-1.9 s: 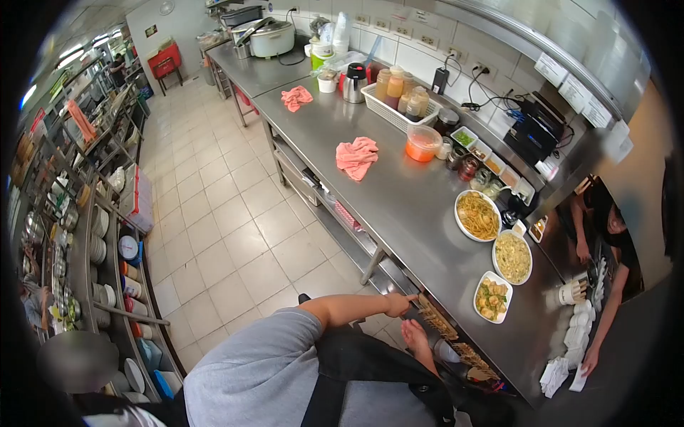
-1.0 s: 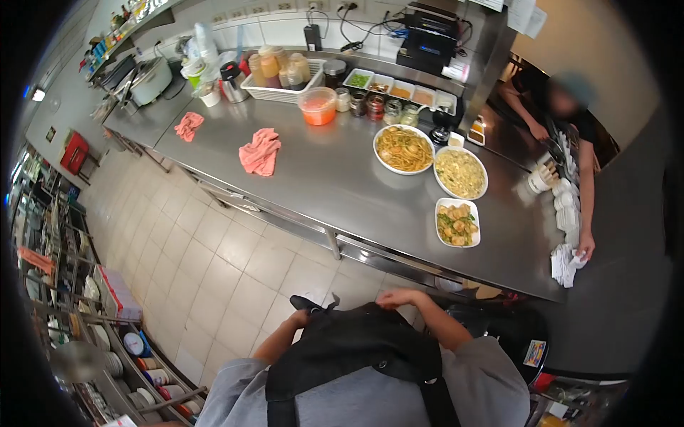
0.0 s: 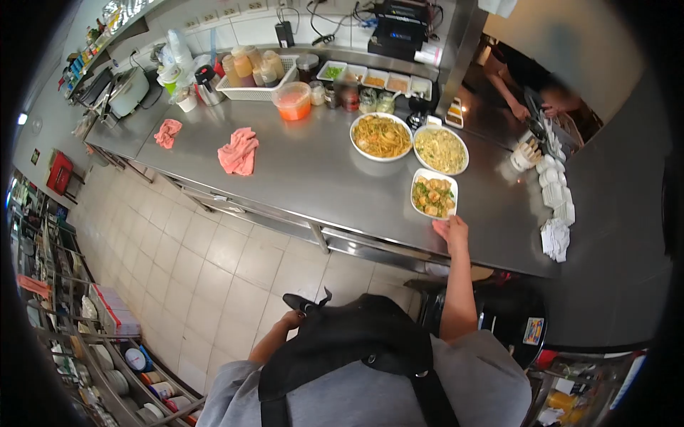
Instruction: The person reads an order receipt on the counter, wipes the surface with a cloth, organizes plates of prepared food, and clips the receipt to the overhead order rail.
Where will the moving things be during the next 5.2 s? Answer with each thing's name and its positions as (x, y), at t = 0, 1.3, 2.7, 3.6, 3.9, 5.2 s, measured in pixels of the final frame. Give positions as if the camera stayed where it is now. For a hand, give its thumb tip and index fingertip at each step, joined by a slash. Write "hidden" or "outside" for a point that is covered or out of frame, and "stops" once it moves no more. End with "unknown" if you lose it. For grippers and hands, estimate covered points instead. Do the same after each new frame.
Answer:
white paper order receipt: hidden outside (327, 196) stops
square white dish of food: (434, 195) (421, 187) stops
left hand: (306, 319)/(303, 317) (243, 284)/(244, 290) (322, 211)/(317, 196) stops
right hand: (454, 215)/(446, 216) outside (349, 194)/(346, 191) (343, 207)/(335, 204) stops

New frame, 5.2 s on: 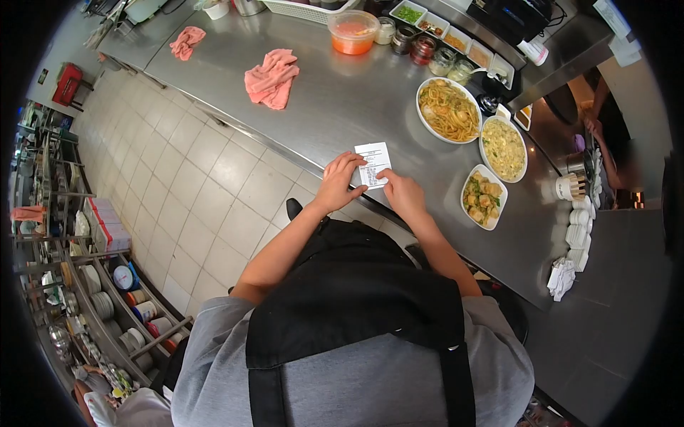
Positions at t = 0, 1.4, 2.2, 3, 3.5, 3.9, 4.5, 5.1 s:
white paper order receipt: (374, 164) (374, 164) (372, 164) outside hidden hidden hidden hidden
left hand: (365, 188)/(364, 163) (365, 190)/(364, 163) (365, 190)/(364, 162) (317, 189)/(312, 170) (260, 248)/(259, 239) (234, 292)/(233, 287) (215, 293)/(213, 288) (203, 280)/(204, 281)
right hand: (389, 185)/(382, 178) (383, 194)/(376, 187) (381, 171)/(385, 166) unknown

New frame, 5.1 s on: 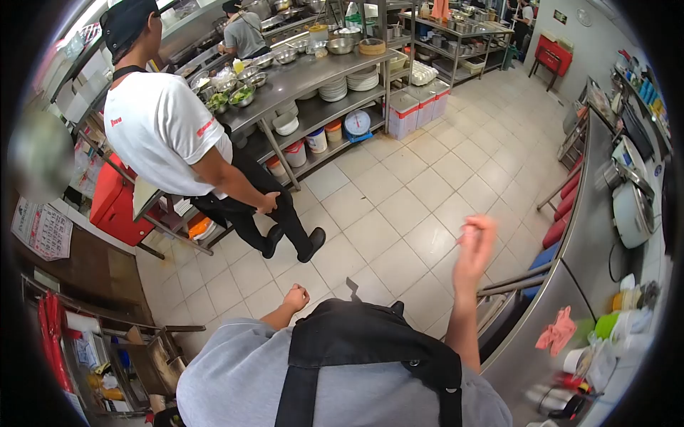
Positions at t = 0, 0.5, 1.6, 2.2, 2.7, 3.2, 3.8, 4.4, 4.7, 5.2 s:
left hand: (307, 298)/(307, 296) (375, 252)/(369, 260) (408, 187)/(404, 191) (453, 162)/(448, 164) (444, 153)/(440, 158) (471, 108)/(468, 108) (480, 113)/(476, 117) (491, 158)/(489, 164) (495, 195)/(493, 201) (494, 186)/(492, 191)
right hand: (470, 229)/(470, 221) (467, 253)/(466, 252) (501, 213)/(501, 218) (511, 183)/(511, 186) (520, 167)/(520, 170) (514, 186)/(514, 189) (526, 120)/(526, 121) (506, 130)/(505, 133) (514, 145)/(514, 148) (504, 148)/(505, 149)

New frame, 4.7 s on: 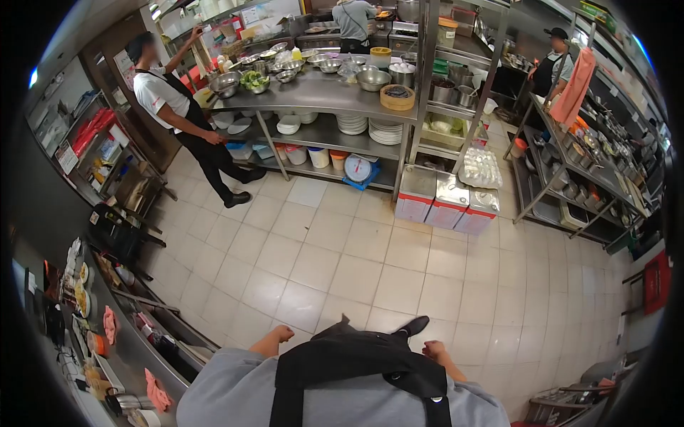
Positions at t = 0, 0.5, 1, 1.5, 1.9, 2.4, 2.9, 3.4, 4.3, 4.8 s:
pink cloth: (157, 391) (157, 391) (157, 391) (157, 391) (157, 391) (157, 391) (157, 391) (157, 391) (154, 387) (128, 370)
left hand: (295, 333)/(294, 335) (299, 327)/(298, 327) (310, 322)/(308, 324) (335, 302)/(331, 303) (340, 296)/(336, 298) (302, 322)/(303, 325) (299, 386)/(308, 390) (241, 371)/(242, 372) (151, 377)/(150, 391) (124, 359)/(121, 369)
right hand: (424, 342)/(422, 344) (417, 330)/(417, 332) (439, 326)/(437, 325) (448, 307)/(445, 308) (450, 307)/(447, 308) (425, 279)/(426, 283) (337, 272)/(335, 273) (315, 301)/(316, 303) (220, 275)/(221, 276) (234, 278)/(236, 278)

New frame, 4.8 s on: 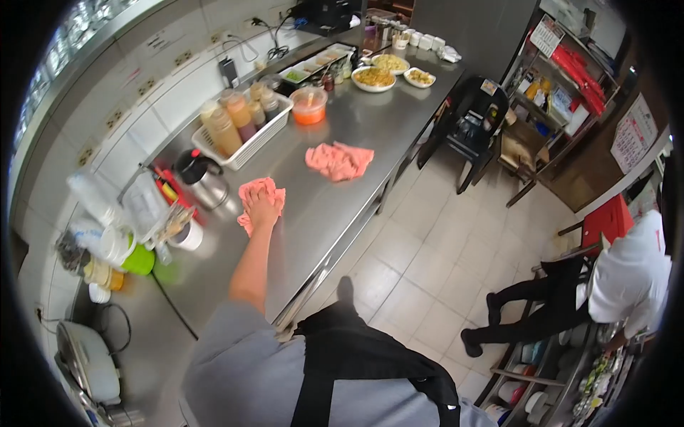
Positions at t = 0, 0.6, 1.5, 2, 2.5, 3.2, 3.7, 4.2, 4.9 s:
pink cloth: (262, 204) (325, 135) (367, 127) (358, 133) (402, 115) (351, 111) (322, 131) (367, 155) (354, 137)
pink cloth: (340, 161) (340, 161) (363, 157) (351, 167) (350, 165) (343, 164) (329, 182) (323, 174) (323, 174)
left hand: (279, 198)/(262, 186) (342, 137)/(334, 126) (390, 170)/(386, 156) (356, 199)/(352, 187) (365, 180)/(353, 167) (353, 166)/(338, 160) (336, 185)/(321, 183) (360, 144)/(343, 145) (361, 160)/(346, 162)
right hand: (397, 354)/(397, 354) (434, 290)/(432, 293) (433, 148)/(432, 154) (362, 154)/(360, 145) (406, 109)/(400, 105) (348, 115)/(339, 105) (323, 137)/(311, 128) (360, 150)/(350, 154) (345, 107)/(344, 119)

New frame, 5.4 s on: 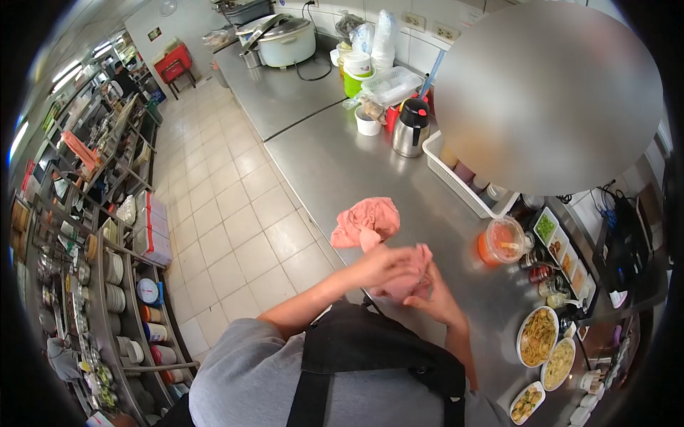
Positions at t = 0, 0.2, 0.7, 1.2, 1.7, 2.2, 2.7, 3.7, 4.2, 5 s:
pink cloth: (404, 275) (415, 278) (435, 279) (434, 231) (416, 268) (416, 263) (430, 278) (431, 280) (427, 294) (427, 275)
pink cloth: (367, 223) (367, 223) (367, 223) (367, 223) (367, 223) (361, 223) (362, 225) (360, 227) (361, 239) (381, 239)
left hand: (413, 269)/(415, 257) (414, 280)/(414, 262) (360, 236)/(359, 229) (340, 230)/(343, 226) (357, 239)/(361, 229) (344, 231)/(341, 219) (338, 232)/(332, 213) (339, 274)/(352, 264) (370, 247)/(373, 234) (418, 312)/(434, 297)
right hand: (412, 291)/(425, 250) (430, 280)/(432, 268) (505, 276)/(517, 261) (503, 287)/(507, 272) (467, 287)/(469, 279) (460, 288)/(464, 281) (445, 280)/(457, 256) (411, 293)/(421, 272) (416, 306)/(424, 289) (422, 295)/(428, 278)

